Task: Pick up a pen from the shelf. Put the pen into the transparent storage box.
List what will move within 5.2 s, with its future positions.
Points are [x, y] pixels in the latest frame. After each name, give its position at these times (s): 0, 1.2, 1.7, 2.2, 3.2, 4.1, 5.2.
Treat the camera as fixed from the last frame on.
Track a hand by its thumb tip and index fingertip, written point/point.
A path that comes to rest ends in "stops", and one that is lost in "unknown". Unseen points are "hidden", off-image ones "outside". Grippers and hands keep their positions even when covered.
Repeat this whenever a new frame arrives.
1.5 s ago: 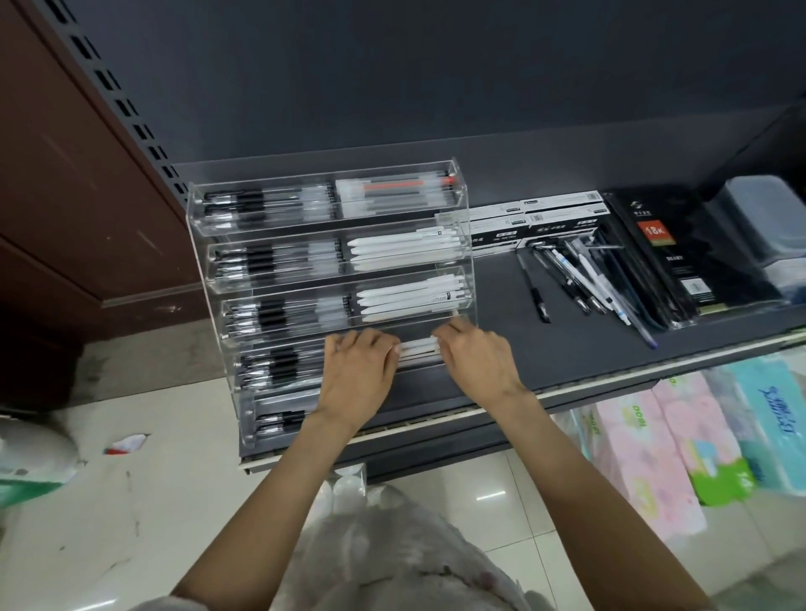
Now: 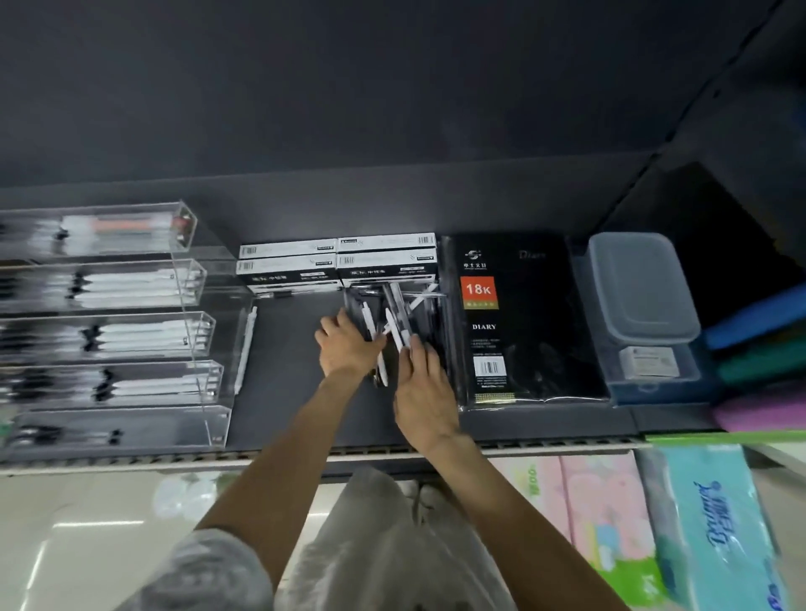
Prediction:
bunch of black-capped clear pens: [382, 338] [375, 366] [379, 395] [413, 307] [365, 386] [13, 466] outside
left hand: [385, 334]/[340, 311] [388, 352]/[408, 338] [392, 395]/[416, 382] [396, 344]/[422, 329] [378, 383]/[388, 370] outside/[6, 448] outside
right hand: [402, 385]/[405, 339] [374, 321]/[371, 288] [378, 347]/[383, 332] [470, 330]/[477, 327] [419, 403]/[423, 412] [181, 405]/[163, 402] outside

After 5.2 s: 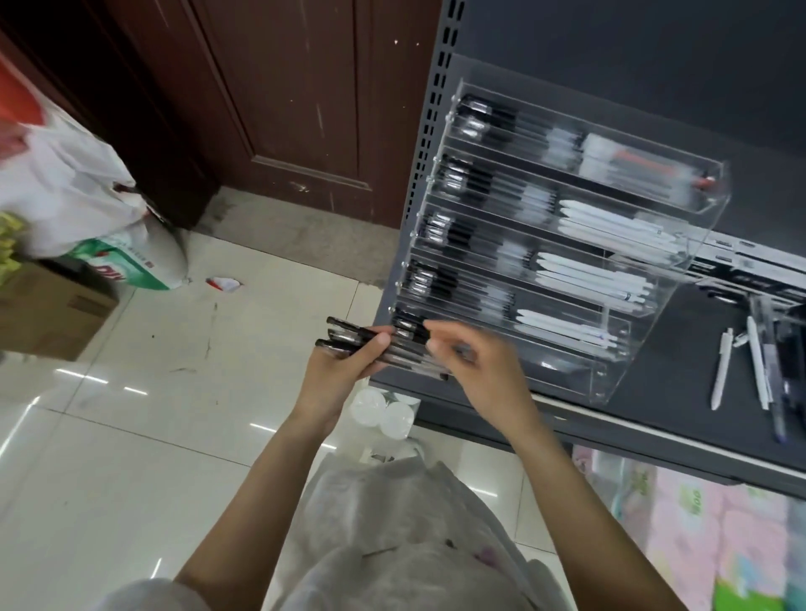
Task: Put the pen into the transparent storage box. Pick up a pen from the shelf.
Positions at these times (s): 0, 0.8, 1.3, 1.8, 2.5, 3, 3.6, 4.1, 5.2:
bunch of black-capped clear pens: [378, 349] [375, 353] [392, 352] [384, 362] [383, 353] [436, 334] [449, 340] [432, 334] [432, 334]
white retractable pen: [722, 369] [722, 369] [722, 369] [722, 369] [722, 369] [722, 369] [722, 369] [722, 369] [627, 317]
left hand: [383, 336]/[389, 327] [379, 337]/[384, 333] [407, 341]/[409, 325] [390, 343]/[393, 336] [401, 336]/[401, 330] [390, 328]/[392, 309] [435, 349]/[428, 333] [664, 373]/[688, 354] [658, 347]/[640, 304]
right hand: [427, 341]/[420, 326] [479, 367]/[461, 353] [440, 370]/[438, 358] [470, 353]/[465, 352] [431, 360]/[423, 346] [466, 353]/[463, 347] [465, 365]/[466, 350] [693, 417]/[693, 400] [741, 394]/[756, 368]

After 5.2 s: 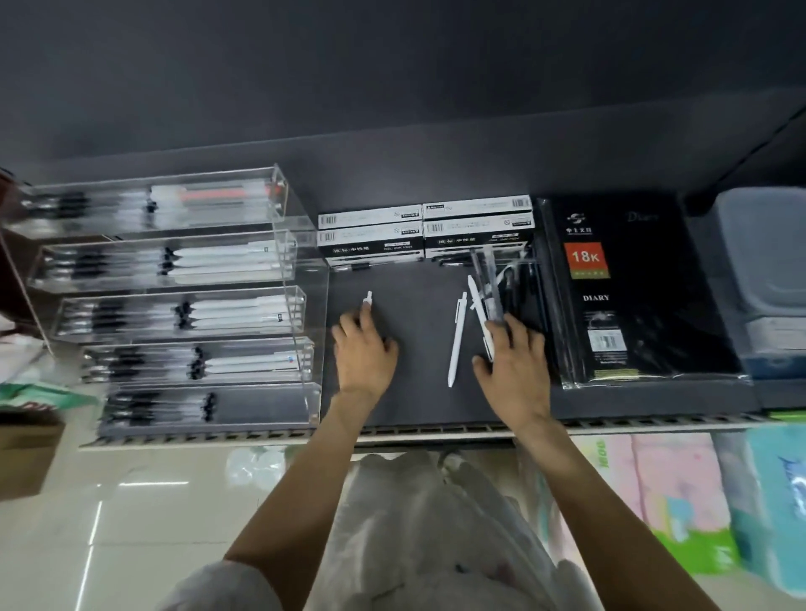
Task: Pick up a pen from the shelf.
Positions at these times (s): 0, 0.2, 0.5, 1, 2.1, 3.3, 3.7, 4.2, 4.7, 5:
bunch of white pens: [480, 315] [472, 320] [462, 308] [460, 300] [470, 236] [448, 360] [436, 382] [443, 383] [453, 361] [476, 296]
white retractable pen: [366, 315] [425, 314] [452, 305] hidden hidden hidden hidden hidden hidden hidden
clear pen with black grip: hidden hidden hidden hidden hidden [426, 330] [420, 346] [427, 347] [438, 335] [426, 341]
frosted pen with blue end: [492, 283] [492, 283] [480, 285] [461, 288] [443, 204] [410, 337] [402, 365] [410, 370] [423, 356] [411, 360]
left hand: [388, 338]/[362, 301] [451, 324]/[422, 294] [488, 325]/[444, 286] [459, 325]/[441, 307] [475, 210]/[484, 202] [458, 349]/[479, 339] [450, 375]/[471, 355] [459, 379]/[483, 360] [462, 362]/[483, 353] [447, 363]/[464, 359]
right hand: [480, 357]/[493, 324] [472, 365]/[482, 333] [496, 365]/[494, 331] [499, 373]/[494, 346] [498, 302]/[500, 284] [441, 317]/[436, 292] [437, 329]/[434, 311] [449, 327]/[436, 293] [448, 314]/[446, 300] [515, 244]/[515, 237]

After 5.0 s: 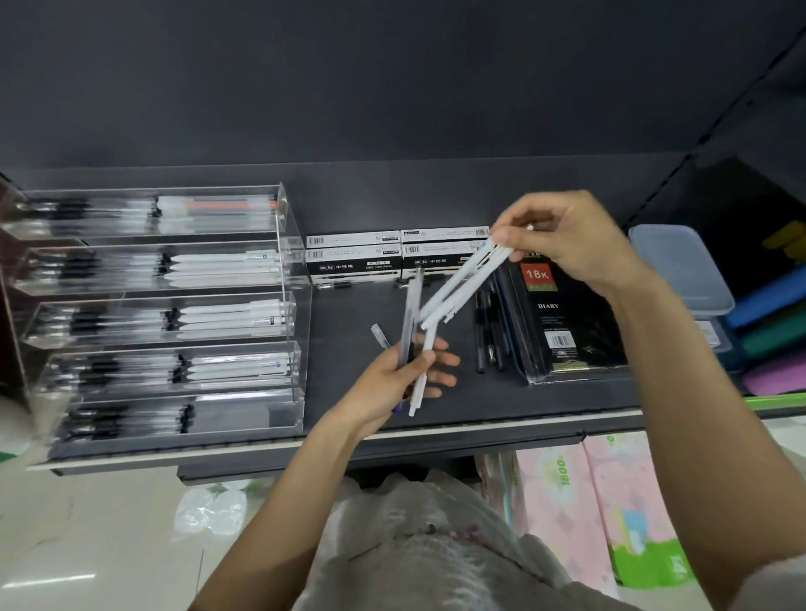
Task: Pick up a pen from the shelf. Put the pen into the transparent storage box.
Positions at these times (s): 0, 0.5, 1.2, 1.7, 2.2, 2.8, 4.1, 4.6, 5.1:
bunch of white pens: [460, 285] [438, 289] [415, 287] [446, 352] [444, 352] [432, 298] [197, 403] [114, 412] [42, 397]
white retractable pen: hidden hidden hidden hidden hidden hidden hidden [143, 385] [234, 351]
clear pen with black grip: [414, 330] [407, 289] [379, 277] [425, 329] [513, 253] [418, 294] [202, 416] [117, 415] [51, 400]
frosted pen with blue end: [407, 338] [410, 301] [382, 299] [414, 339] [418, 338] [396, 313] [187, 422] [106, 418] [40, 403]
left hand: [433, 349]/[448, 345] [440, 288]/[455, 270] [415, 286]/[420, 263] [449, 351]/[468, 338] [451, 348]/[467, 332] [422, 298]/[453, 294] [221, 395]/[218, 369] [134, 406]/[152, 382] [77, 384]/[84, 362]
right hand: [490, 239]/[489, 235] [474, 304]/[474, 295] [465, 314]/[468, 304] [422, 275]/[417, 271] [568, 222]/[568, 227] [460, 341]/[457, 325] [255, 412]/[253, 410] [165, 421]/[167, 414] [295, 368]/[269, 363]

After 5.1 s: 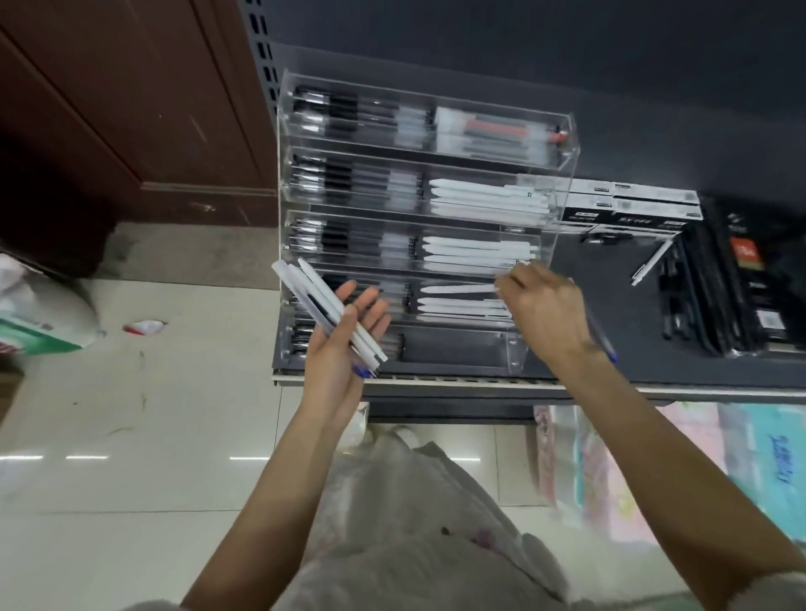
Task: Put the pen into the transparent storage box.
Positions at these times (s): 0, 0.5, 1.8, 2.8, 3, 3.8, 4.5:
bunch of white pens: [334, 315] [359, 306] [352, 327] [465, 303] stops
clear pen with black grip: [330, 317] [356, 311] [348, 335] [371, 352] [372, 350] [376, 358] [455, 358]
frosted pen with blue end: [320, 320] [344, 311] [341, 334] [362, 348] [363, 346] [362, 350] [341, 358]
left hand: [354, 305]/[359, 283] [381, 300]/[389, 273] [369, 316]/[378, 292] [384, 324]/[406, 307] [384, 324]/[418, 322] [390, 327]/[420, 321] [363, 335]/[369, 364]
right hand: [535, 315]/[514, 307] [533, 331]/[510, 324] [507, 303]/[502, 297] [507, 316]/[507, 309] [507, 309]/[507, 304] [397, 381]/[394, 369] [504, 348]/[482, 350]

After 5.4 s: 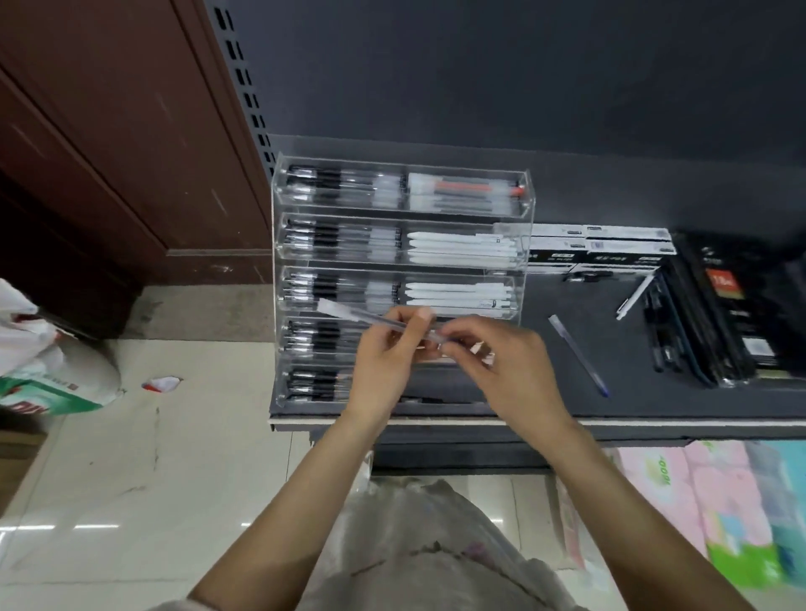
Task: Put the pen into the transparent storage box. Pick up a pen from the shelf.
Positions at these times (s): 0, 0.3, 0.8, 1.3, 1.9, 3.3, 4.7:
frosted pen with blue end: [384, 322] [490, 192] [470, 196] stops
frosted pen with blue end: [579, 355] [579, 355] [579, 355] [579, 355] [580, 338] [620, 345] [689, 301]
bunch of black and white pens: [655, 321] [655, 321] [655, 321] [655, 321] [655, 321] [639, 334] [671, 284]
left hand: [428, 310]/[438, 326] [408, 197]/[405, 181] [424, 200]/[423, 169] [582, 322]/[599, 294] [595, 354]/[576, 313] [658, 326]/[658, 329] [707, 281]/[698, 258]
right hand: [440, 344]/[439, 333] [543, 202]/[542, 200] [514, 181]/[509, 184] [631, 359]/[616, 334] [638, 361]/[649, 335] [684, 347]/[678, 329] [742, 285]/[706, 269]

